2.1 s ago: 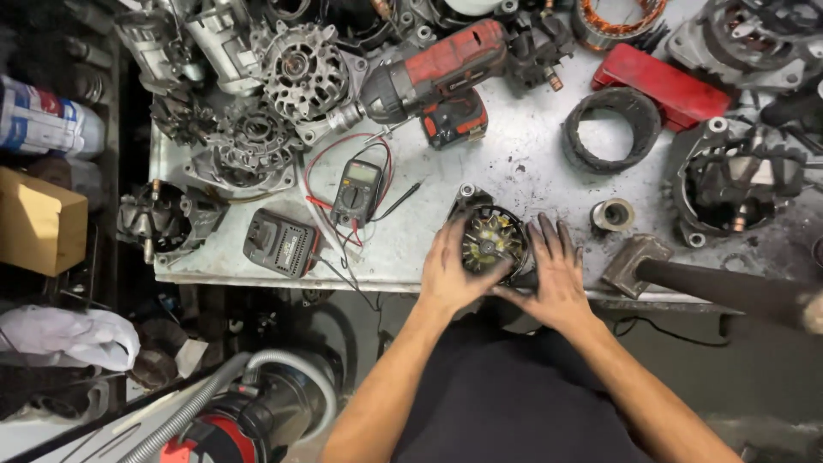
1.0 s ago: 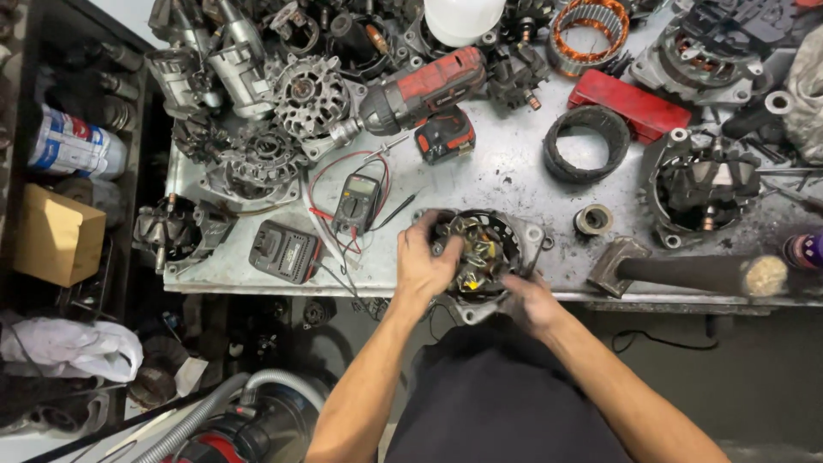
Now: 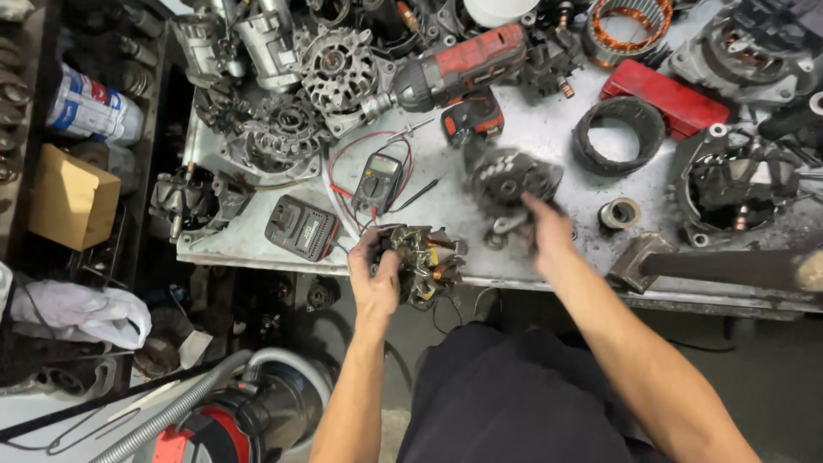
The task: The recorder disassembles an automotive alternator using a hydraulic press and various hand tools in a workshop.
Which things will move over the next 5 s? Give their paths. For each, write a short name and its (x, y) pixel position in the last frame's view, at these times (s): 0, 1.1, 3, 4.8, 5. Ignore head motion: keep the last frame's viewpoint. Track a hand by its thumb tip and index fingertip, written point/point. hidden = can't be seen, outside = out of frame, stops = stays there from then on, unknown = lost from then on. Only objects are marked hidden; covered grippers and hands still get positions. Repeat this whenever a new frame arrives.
alternator rotor with shaft: (422, 262) (438, 292) (452, 200) stops
gray alternator end housing: (512, 188) (525, 176) stops
left hand: (406, 248)/(385, 231) (412, 270)/(421, 279) (458, 315)/(446, 282) (135, 298)/(140, 287) (376, 237)/(365, 222)
right hand: (526, 201)/(533, 203) (490, 262)/(521, 239) unknown

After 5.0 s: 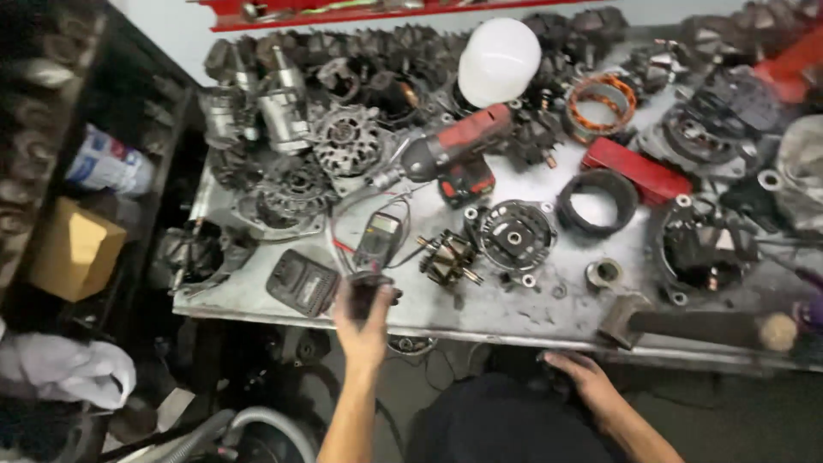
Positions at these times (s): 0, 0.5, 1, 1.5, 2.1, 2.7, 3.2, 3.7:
alternator rotor with shaft: (447, 258) (447, 258) (447, 258) (457, 260) (447, 270) (430, 285) (434, 285) (455, 286)
left hand: (384, 295)/(375, 281) (413, 254)/(405, 246) (434, 272)/(411, 269) (434, 253)/(415, 252) (441, 281)/(398, 256) (406, 306)/(400, 266) (414, 278)/(400, 261) (487, 302)/(479, 279)
right hand: (557, 361)/(545, 359) (614, 395)/(602, 398) (599, 388)/(586, 391) (605, 392)/(593, 393) (606, 390)/(593, 391) (606, 383)/(591, 384) (600, 386)/(590, 388) (622, 413)/(607, 395)

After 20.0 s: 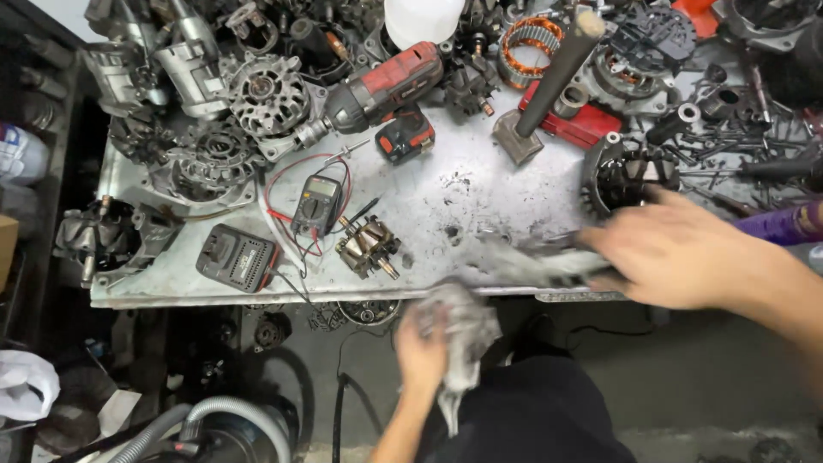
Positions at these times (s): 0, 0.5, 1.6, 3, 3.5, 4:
gray alternator end housing: (547, 261) (646, 312) (508, 262) (534, 252) stops
greasy white rag: (458, 334) (476, 212) (440, 229) (459, 235) (439, 228) (444, 228)
rusty dark screwdriver: (730, 206) (730, 206) (730, 206) (796, 224) outside hidden
left hand: (440, 312)/(436, 301) (455, 209)/(448, 186) (435, 233)/(433, 232) (446, 239)/(434, 233) (436, 254)/(414, 235) (526, 285)/(500, 224)
right hand: (601, 284)/(594, 235) (679, 315)/(694, 294) (470, 240)/(471, 221) (793, 236)/(792, 220) outside (820, 292)/(789, 284)

